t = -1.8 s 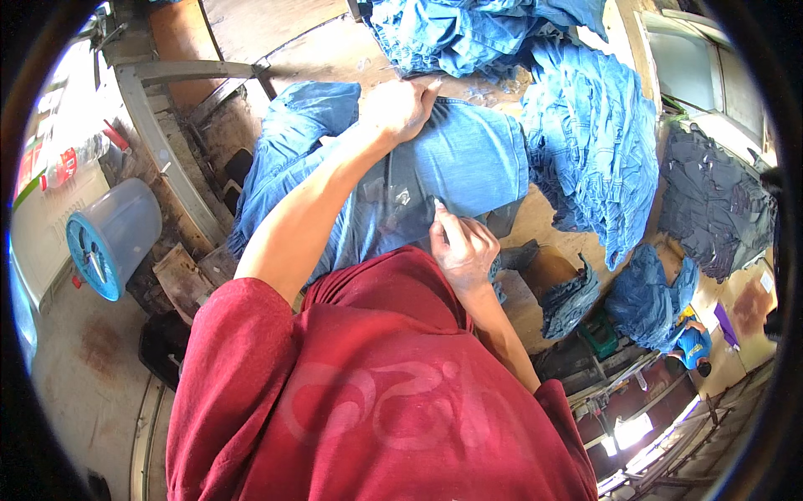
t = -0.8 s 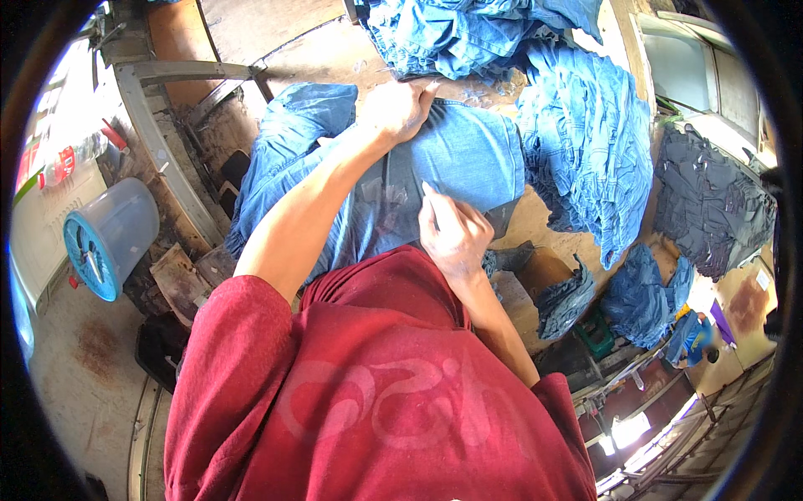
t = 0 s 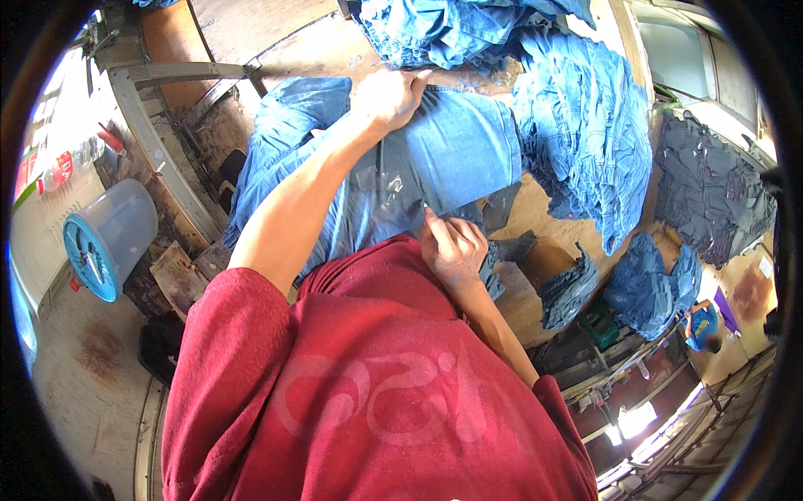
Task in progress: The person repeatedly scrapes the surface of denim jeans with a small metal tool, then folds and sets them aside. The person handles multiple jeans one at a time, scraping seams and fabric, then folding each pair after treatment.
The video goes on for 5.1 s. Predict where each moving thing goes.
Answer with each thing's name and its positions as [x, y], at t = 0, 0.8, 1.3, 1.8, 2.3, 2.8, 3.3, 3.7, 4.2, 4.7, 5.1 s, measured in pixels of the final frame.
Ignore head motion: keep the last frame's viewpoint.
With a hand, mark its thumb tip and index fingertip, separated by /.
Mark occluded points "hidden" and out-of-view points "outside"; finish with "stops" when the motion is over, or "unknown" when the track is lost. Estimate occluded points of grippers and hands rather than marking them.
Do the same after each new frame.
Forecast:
light blue denim jeans: [383, 173] [364, 162] [364, 177] [365, 182] [364, 190] stops
small metal scraping tool: [427, 210] [434, 193] [447, 175] [448, 179] [465, 192] [474, 189] [465, 206] [462, 197] [471, 204] [484, 204] [471, 208]
left hand: [428, 76]/[404, 92] [389, 205]/[396, 184] [398, 208]/[399, 190] [450, 233]/[440, 203] [431, 216]/[427, 212] [417, 214]/[421, 221] [431, 211]/[434, 214] [426, 211]/[430, 220] [433, 211]/[432, 216] [418, 210]/[425, 219] [433, 220]/[433, 226]
right hand: [433, 221]/[428, 210] [431, 184]/[436, 183] [455, 176]/[462, 176] [453, 179]/[455, 176] [448, 194]/[461, 201] [459, 189]/[458, 187] [452, 215]/[451, 209] [442, 208]/[439, 206] [449, 213]/[444, 221] [463, 204]/[454, 216] [453, 210]/[453, 218]

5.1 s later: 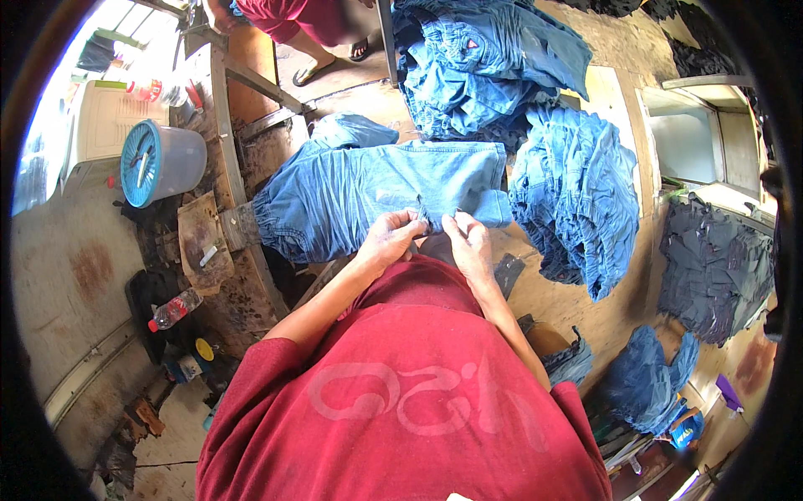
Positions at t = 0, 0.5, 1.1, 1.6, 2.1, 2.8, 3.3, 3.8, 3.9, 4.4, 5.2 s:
small metal scraping tool: [458, 220] [460, 221] [461, 224] [464, 225] [460, 228] [462, 205] [448, 205] [424, 224] [417, 230] [436, 232] [412, 224]
left hand: [424, 222]/[424, 230] [418, 223]/[419, 229] [425, 224]/[421, 230] [409, 216]/[411, 226] [420, 224]/[419, 231] [397, 241]/[418, 187] [392, 244]/[414, 192] [387, 248]/[417, 192] stops
right hand: [442, 219]/[442, 229] [449, 217]/[449, 230] [446, 218]/[449, 232] [447, 220]/[447, 232] [447, 220]/[448, 232] [463, 217]/[470, 212] [455, 208]/[461, 214] [425, 239]/[424, 231] [420, 245]/[421, 232] [435, 252]/[441, 236] [416, 251]/[421, 232]

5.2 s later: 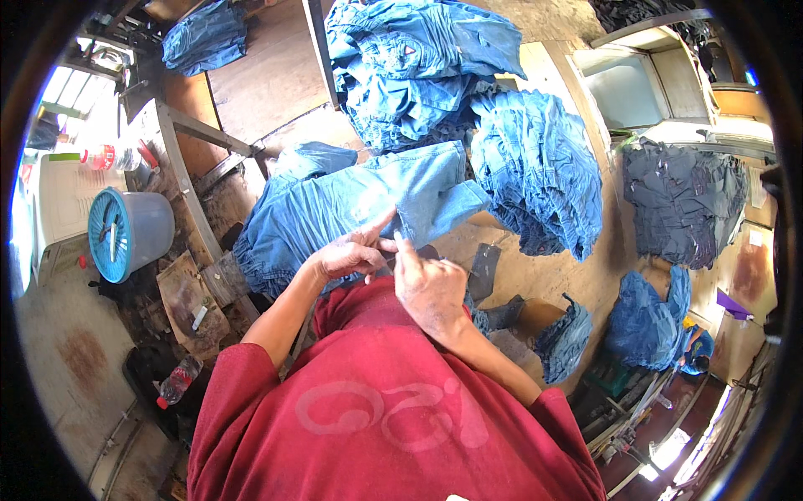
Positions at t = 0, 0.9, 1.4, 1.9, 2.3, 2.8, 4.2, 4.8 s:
light blue denim jeans: [349, 203] [359, 214] [336, 215] [368, 209] [516, 127] outside [431, 52] [431, 52]
light blue denim jeans: [540, 163] [540, 163] [540, 163] [540, 163] [540, 163] [540, 163] [500, 175] [512, 151]
small metal scraping tool: [398, 235] [489, 193] [484, 195] [536, 149] [630, 97] [716, 54] [445, 219] [502, 194]
left hand: [378, 267]/[388, 209] [275, 188]/[267, 178] [245, 242]/[249, 245] [310, 281]/[313, 265] [420, 119]/[407, 115] outside [413, 159]/[395, 138] [481, 110]/[471, 99]
right hand: [408, 260]/[408, 241] [477, 195]/[491, 187] [478, 194]/[482, 200] [531, 138]/[524, 156] [671, 62]/[650, 55] [718, 51]/[718, 59] [434, 233]/[452, 217] [495, 208]/[504, 191]

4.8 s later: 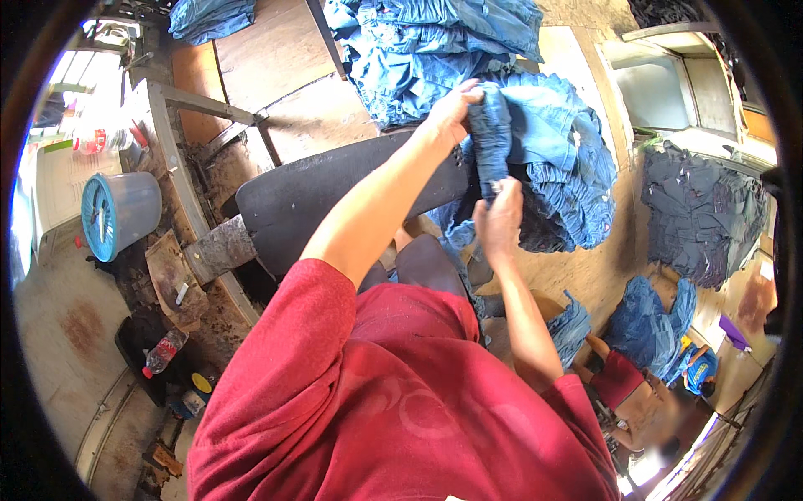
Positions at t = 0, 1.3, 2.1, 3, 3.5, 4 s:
light blue denim jeans: [521, 138] [347, 192] [345, 198] stops
small metal scraping tool: [497, 187] [470, 169] [343, 170] [345, 168] [352, 194] [350, 184]
left hand: [482, 91]/[475, 78] [346, 144]/[338, 132] [352, 156]/[341, 153] stops
right hand: [487, 201]/[499, 185] [456, 166]/[469, 173] [349, 182]/[346, 167] [349, 181]/[346, 169] [355, 200]/[351, 189] [356, 198]/[351, 184]

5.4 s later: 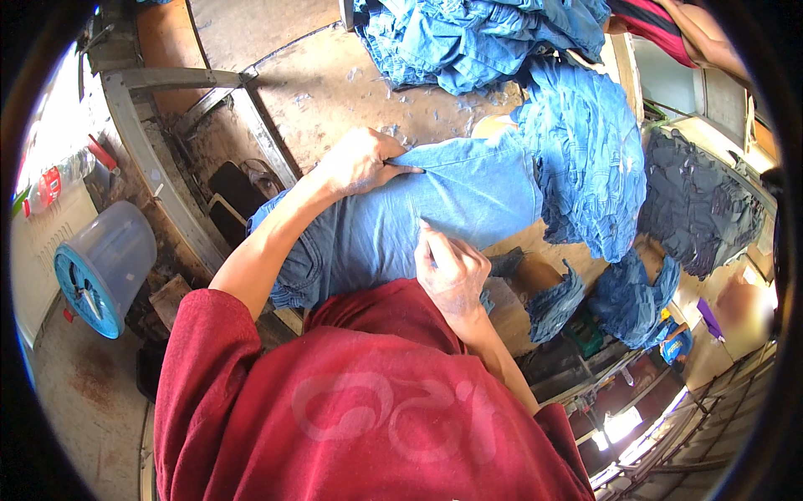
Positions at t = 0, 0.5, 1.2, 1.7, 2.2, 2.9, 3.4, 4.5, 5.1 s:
small metal scraping tool: [422, 223] [424, 221] [424, 207] [417, 207] [420, 236] [422, 248] [423, 215] [456, 203] [454, 224]
left hand: [416, 175]/[393, 165] [417, 174]/[395, 165] [417, 174]/[395, 164] [417, 174]/[394, 163] [418, 172]/[396, 160] [415, 167]/[391, 152] [388, 248]/[391, 226] [386, 223]/[379, 220] [426, 246]/[412, 215]
right hand: [427, 231]/[424, 222] [428, 228]/[428, 220] [430, 222]/[427, 214] [425, 221]/[421, 209] [424, 247]/[423, 234] [425, 260]/[427, 248] [421, 213]/[430, 210] [433, 206]/[430, 203] [437, 224]/[436, 219]

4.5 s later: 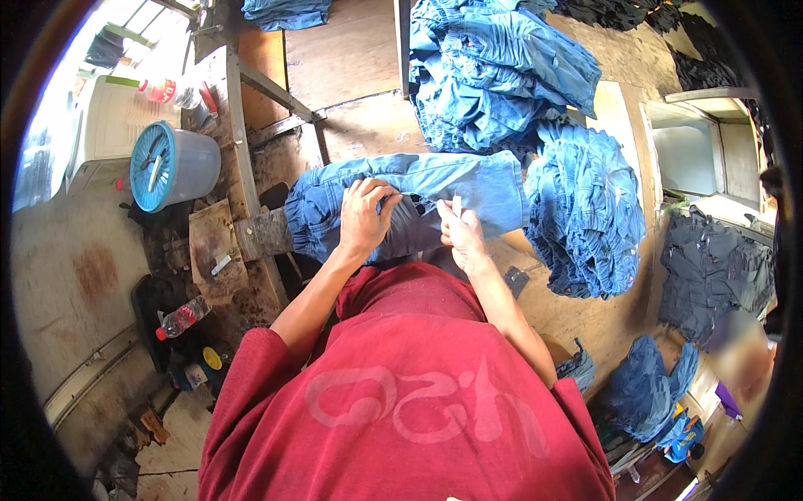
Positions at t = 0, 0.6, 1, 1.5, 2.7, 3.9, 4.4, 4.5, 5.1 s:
small metal scraping tool: [457, 204] [451, 215] [437, 225] [450, 229] [462, 222] stops
left hand: [397, 199]/[392, 195] [425, 224]/[420, 207] [422, 217]/[418, 221] [409, 212]/[410, 221] [416, 230]/[419, 238] [425, 233]/[421, 240] [424, 234]/[420, 241] [424, 235]/[419, 242] [423, 239]/[423, 237]
right hand: [437, 201]/[436, 204] [437, 208]/[438, 212] [428, 225]/[432, 226] [433, 225]/[428, 229] [448, 215]/[453, 228] [444, 221]/[447, 229] [445, 223]/[451, 234] [444, 224]/[449, 233] [452, 223]/[457, 229]

